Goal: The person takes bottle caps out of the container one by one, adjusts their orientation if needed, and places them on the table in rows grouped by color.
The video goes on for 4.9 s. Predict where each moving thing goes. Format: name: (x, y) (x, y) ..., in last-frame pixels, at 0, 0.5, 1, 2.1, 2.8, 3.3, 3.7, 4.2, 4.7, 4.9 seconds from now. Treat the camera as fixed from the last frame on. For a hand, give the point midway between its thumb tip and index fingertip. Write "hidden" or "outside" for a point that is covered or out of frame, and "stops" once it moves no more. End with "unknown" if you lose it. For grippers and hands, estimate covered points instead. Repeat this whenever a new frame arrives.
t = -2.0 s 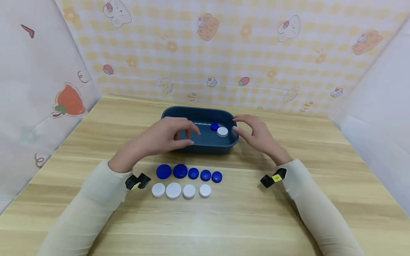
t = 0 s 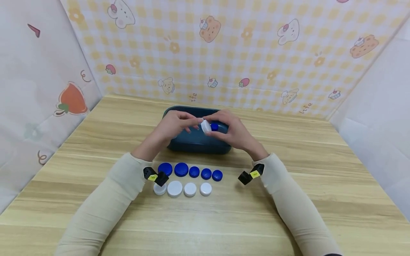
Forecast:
large white bottle cap: (206, 127) (203, 129) (202, 127) (211, 154) (224, 179) (222, 190) stops
left hand: (198, 121) (199, 126) (197, 125) (203, 152) (178, 134) (168, 123) (169, 123) (169, 123) (172, 119) (174, 119)
right hand: (203, 127) (200, 129) (206, 130) (211, 154) (222, 182) (221, 193) (220, 195) (220, 194) (221, 159) (217, 138)

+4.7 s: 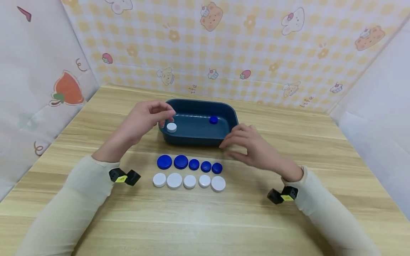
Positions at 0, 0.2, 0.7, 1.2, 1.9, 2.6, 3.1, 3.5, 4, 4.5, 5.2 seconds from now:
small blue bottle cap: (213, 119) (213, 119) (213, 119) (213, 119) (212, 120) (208, 126) (205, 126) stops
left hand: (171, 111) (174, 112) (172, 112) (163, 113) (159, 118) (159, 117) unknown
right hand: (221, 153) (218, 131) (213, 114) (210, 116) (207, 119) (201, 124) (201, 127) stops

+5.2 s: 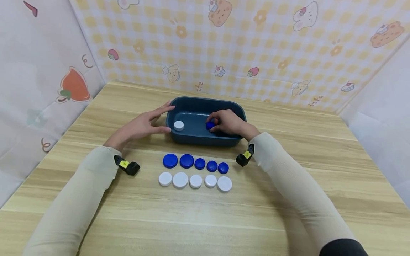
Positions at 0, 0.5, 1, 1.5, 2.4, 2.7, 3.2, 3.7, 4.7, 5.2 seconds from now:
small blue bottle cap: (210, 125) (215, 122) (233, 128) (239, 158) (236, 168) stops
right hand: (206, 126) (211, 123) (229, 129) (235, 160) (232, 171) (233, 166) (219, 134) (198, 118) (175, 123) (174, 125)

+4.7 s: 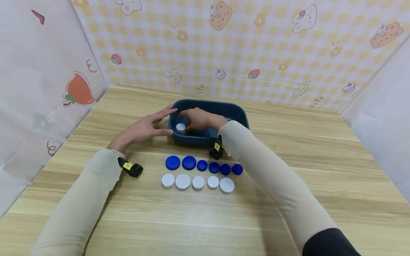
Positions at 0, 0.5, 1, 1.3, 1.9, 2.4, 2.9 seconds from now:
small white bottle cap: (181, 127) (180, 128) (185, 126) (187, 126) (208, 125) (231, 149) (243, 176)
right hand: (177, 125) (176, 127) (180, 125) (183, 125) (204, 125) (228, 150) (240, 178)

